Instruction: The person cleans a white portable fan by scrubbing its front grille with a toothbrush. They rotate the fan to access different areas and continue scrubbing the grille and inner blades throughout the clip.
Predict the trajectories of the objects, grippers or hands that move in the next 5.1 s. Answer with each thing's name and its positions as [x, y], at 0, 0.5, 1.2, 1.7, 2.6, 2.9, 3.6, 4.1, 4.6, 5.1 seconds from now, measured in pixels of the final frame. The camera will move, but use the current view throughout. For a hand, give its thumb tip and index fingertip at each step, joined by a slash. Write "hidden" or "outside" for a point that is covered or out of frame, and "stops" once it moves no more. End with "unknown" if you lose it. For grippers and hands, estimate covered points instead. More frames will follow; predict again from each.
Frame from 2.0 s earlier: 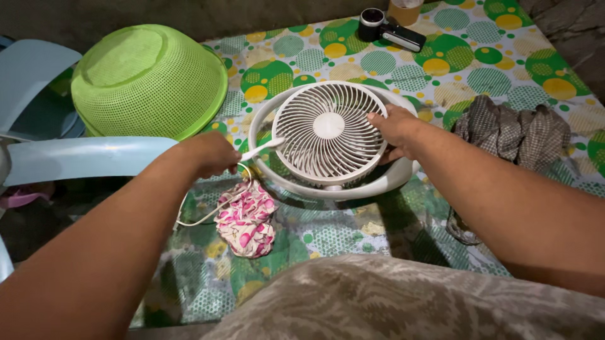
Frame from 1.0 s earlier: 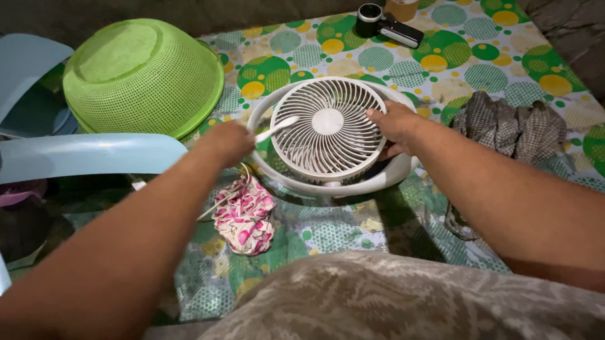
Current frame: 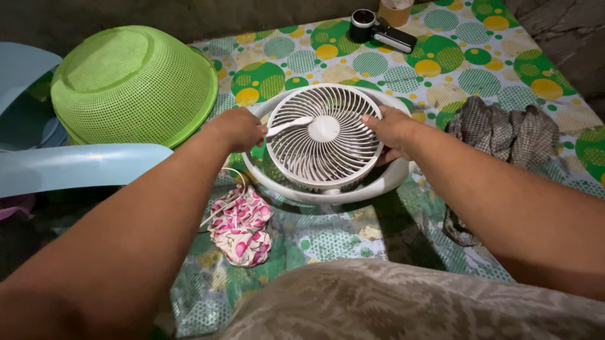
white toothbrush: [280, 127] [276, 127] [271, 117] [276, 116] [292, 125] [292, 125] [293, 123] [298, 119] [304, 108] [293, 102]
left hand: [265, 131]/[255, 145] [262, 134]/[254, 137] [255, 119]/[250, 117] [259, 117]/[252, 121] [274, 140]/[265, 138] [277, 141]/[263, 141] [270, 137]/[269, 132] [275, 131]/[274, 127] [281, 122]/[281, 116] [271, 119]/[270, 114]

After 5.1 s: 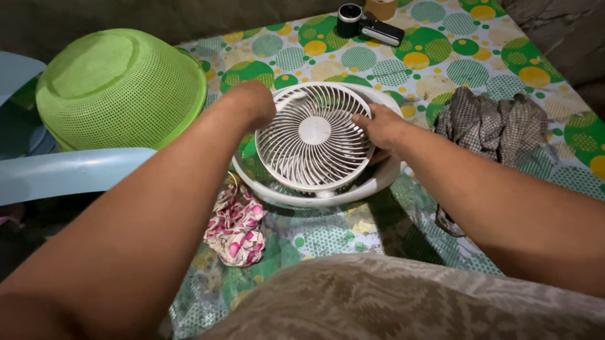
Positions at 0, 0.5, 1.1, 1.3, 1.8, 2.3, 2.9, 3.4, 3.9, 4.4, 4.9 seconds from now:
white portable fan: [316, 142] [317, 145] [317, 156] stops
white toothbrush: [282, 103] [292, 118] [284, 111] [274, 98] [268, 93] [264, 113] [257, 128] [249, 140] [243, 140] [247, 139] [247, 151]
left hand: [260, 121]/[259, 116] [271, 121]/[265, 120] [266, 102]/[266, 95] [257, 96]/[248, 82] [249, 89]/[238, 79] [246, 117]/[234, 104] [242, 136]/[242, 146] [257, 159]/[259, 159] [253, 161]/[255, 156] [256, 164]/[258, 154] [260, 168]/[255, 180]
right hand: [354, 116]/[356, 117] [354, 119]/[356, 116] [357, 131]/[358, 117] [359, 133]/[360, 117] [358, 133]/[360, 115] [358, 131]/[356, 116] [356, 131]/[359, 124] [351, 135]/[356, 107] [287, 157]/[281, 145] [274, 157]/[271, 146] [271, 152]/[270, 147]

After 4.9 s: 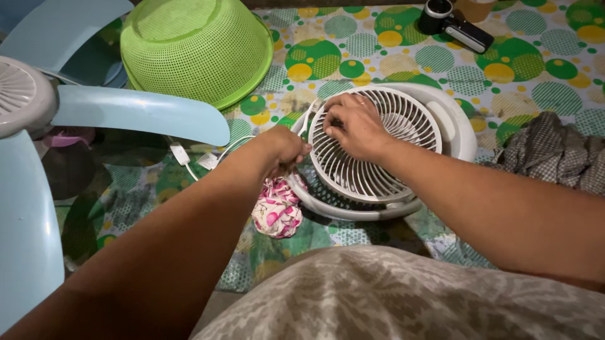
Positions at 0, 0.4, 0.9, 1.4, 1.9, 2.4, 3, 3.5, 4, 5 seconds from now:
white portable fan: [376, 149] [372, 150] [374, 151] [380, 150] [386, 151] [382, 151] [381, 153] [386, 151] [457, 66] [386, 148]
white toothbrush: [304, 126] [299, 124] [295, 120] [308, 106] [318, 115] [314, 117] [315, 117] [326, 107] [326, 87] [296, 124]
left hand: [312, 146]/[305, 156] [308, 146]/[307, 151] [306, 144]/[307, 146] [320, 135]/[317, 134] [327, 149]/[322, 132] [322, 152]/[319, 133] [325, 148]/[321, 130] [326, 140]/[324, 118] [333, 86]/[343, 84] [308, 139]/[318, 143]
right hand: [330, 132]/[331, 127] [335, 133]/[339, 110] [337, 124]/[347, 111] [364, 104]/[377, 95] [393, 103]/[402, 93] [398, 107]/[418, 91] [430, 97]/[439, 86] [459, 139]/[452, 143] [506, 78]/[594, 37] [400, 235]/[408, 196]

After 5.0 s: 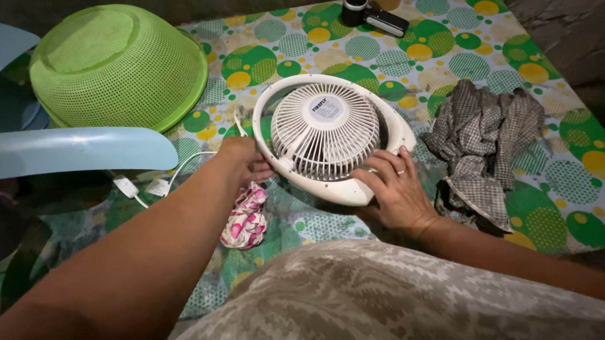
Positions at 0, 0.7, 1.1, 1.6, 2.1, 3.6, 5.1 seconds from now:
white portable fan: [329, 135] [325, 137] [328, 135] [327, 135] [335, 130] [334, 128] [356, 79]
white toothbrush: [240, 129] [289, 97] [277, 95] [280, 96] [281, 93] [278, 90] [313, 102]
left hand: [256, 142]/[266, 144] [275, 121]/[278, 113] [276, 120]/[274, 114] [270, 121]/[275, 113] [276, 118]/[275, 113] [280, 114]/[279, 106] [306, 115]/[311, 119]
right hand: [357, 213]/[355, 175] [363, 116]/[366, 115] [372, 98]/[344, 114] [380, 87]/[353, 112] [390, 84]/[379, 99] [398, 115]/[386, 119] [387, 89]/[399, 53]

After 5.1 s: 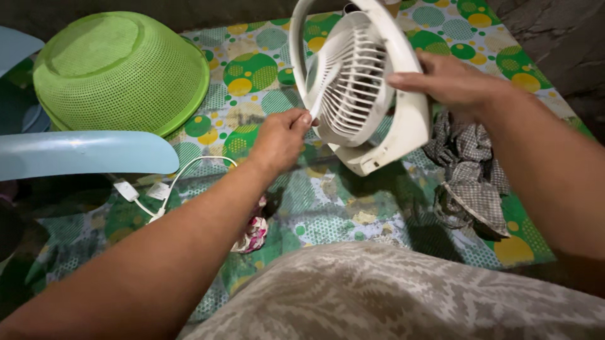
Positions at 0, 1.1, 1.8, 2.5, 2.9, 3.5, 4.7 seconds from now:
white portable fan: [359, 83] [348, 85] [344, 86] [342, 84] [346, 82] [349, 81] [346, 88]
white toothbrush: [317, 104] [288, 91] [315, 79] [319, 83] [258, 110] [268, 107] [312, 78]
left hand: [310, 117]/[315, 121] [270, 91]/[269, 107] [296, 79]/[285, 93] [298, 88]/[287, 105] [245, 106]/[239, 120] [254, 108]/[246, 121] [292, 84]/[290, 102]
right hand: [390, 93]/[401, 59] [382, 94]/[386, 66] [374, 100]/[373, 66] [379, 99]/[378, 63] [382, 95]/[383, 62] [388, 98]/[386, 63] [387, 103]/[380, 71]

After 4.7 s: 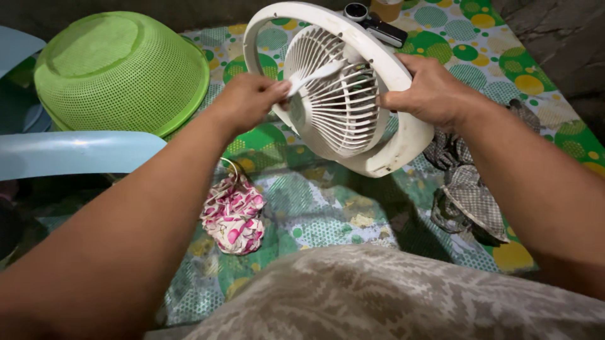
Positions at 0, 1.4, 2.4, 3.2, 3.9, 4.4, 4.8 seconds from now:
white portable fan: [340, 90] [339, 88] [330, 87] [326, 87] [328, 88] [329, 87] [332, 85]
white toothbrush: [306, 80] [270, 103] [290, 90] [280, 93] [269, 66] [278, 72] [280, 70]
left hand: [287, 87]/[285, 105] [257, 110]/[254, 127] [276, 97]/[270, 117] [268, 102]/[260, 118] [258, 77]/[250, 102] [267, 88]/[262, 110] [271, 88]/[274, 117]
right hand: [381, 104]/[374, 72] [383, 104]/[380, 71] [354, 68]/[364, 38] [355, 64]/[354, 38] [356, 64]/[356, 35] [361, 61]/[360, 34] [360, 59]/[362, 32]

